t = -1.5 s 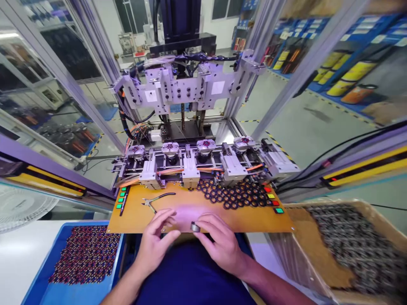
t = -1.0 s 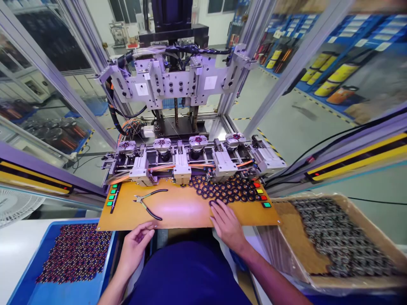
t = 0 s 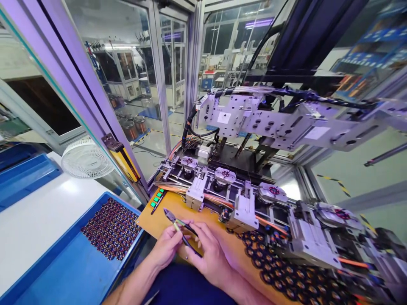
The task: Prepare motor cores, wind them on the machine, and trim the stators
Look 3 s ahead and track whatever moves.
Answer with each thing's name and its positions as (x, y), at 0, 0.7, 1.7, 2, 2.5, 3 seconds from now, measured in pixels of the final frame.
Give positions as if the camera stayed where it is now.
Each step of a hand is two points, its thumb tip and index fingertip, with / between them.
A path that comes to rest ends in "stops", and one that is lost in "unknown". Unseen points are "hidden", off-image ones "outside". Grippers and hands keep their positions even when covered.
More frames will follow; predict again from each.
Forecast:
black-handled cutting pliers: (180, 230) (203, 181) (196, 149) (197, 149) (223, 147) (247, 160)
left hand: (183, 232)/(192, 225) (186, 235)/(186, 231) (181, 226)/(184, 225) stops
right hand: (188, 246)/(185, 226) (224, 198)/(210, 197) (195, 160)/(195, 163) (193, 159)/(194, 162) (220, 163)/(225, 166) (238, 173)/(243, 175)

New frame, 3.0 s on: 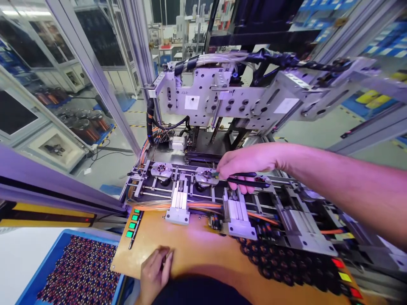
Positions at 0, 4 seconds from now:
black-handled cutting pliers: (238, 179) outside
left hand: (169, 254)/(172, 252) (186, 265)/(182, 255)
right hand: (221, 180)/(228, 184) outside/(279, 296)

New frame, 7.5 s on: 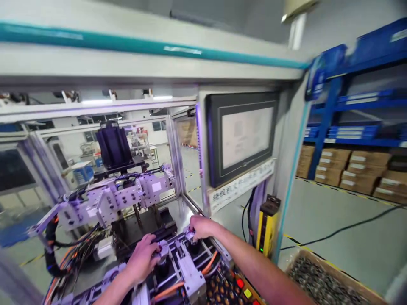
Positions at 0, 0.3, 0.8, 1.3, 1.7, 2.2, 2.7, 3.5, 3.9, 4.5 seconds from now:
copper-wound stator: (158, 250) (159, 252) outside outside outside outside outside stops
copper-wound stator: (189, 232) (189, 230) outside outside stops
left hand: (154, 261)/(159, 255) (154, 260)/(161, 252) outside outside outside outside outside outside outside outside
right hand: (187, 233)/(188, 228) (182, 229)/(184, 226) outside outside outside outside outside outside outside outside

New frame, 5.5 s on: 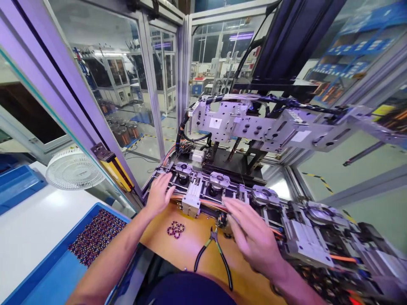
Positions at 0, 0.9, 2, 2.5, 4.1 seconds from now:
black unwound motor core: hidden (261, 266) (220, 187) (219, 176) (217, 178)
left hand: (173, 189)/(174, 178) (201, 229)/(203, 212) (182, 233)/(179, 220) (171, 227)/(166, 215) (167, 228)/(167, 217)
right hand: (232, 218)/(222, 202) (264, 269)/(257, 269) (225, 194)/(221, 197) (222, 178)/(220, 179) (219, 184)/(215, 183)

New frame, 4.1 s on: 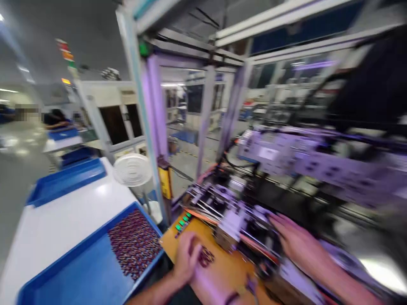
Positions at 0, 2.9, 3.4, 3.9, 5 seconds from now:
black unwound motor core: hidden hidden hidden (285, 298) (357, 257)

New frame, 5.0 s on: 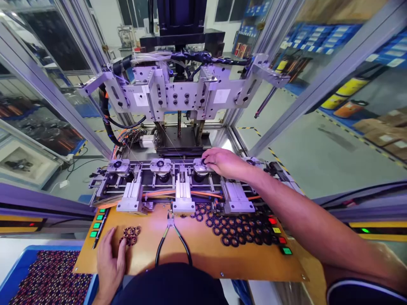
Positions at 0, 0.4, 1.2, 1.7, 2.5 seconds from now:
black unwound motor core: hidden hidden hidden (234, 244) (184, 272)
left hand: (124, 240)/(115, 227) (125, 240)/(116, 227) (123, 243)/(115, 229) (149, 255)/(152, 244) (190, 287)/(193, 259)
right hand: (207, 163)/(202, 166) (206, 163)/(203, 167) (221, 173)/(204, 166) (237, 250)/(227, 243) (189, 281)/(179, 283)

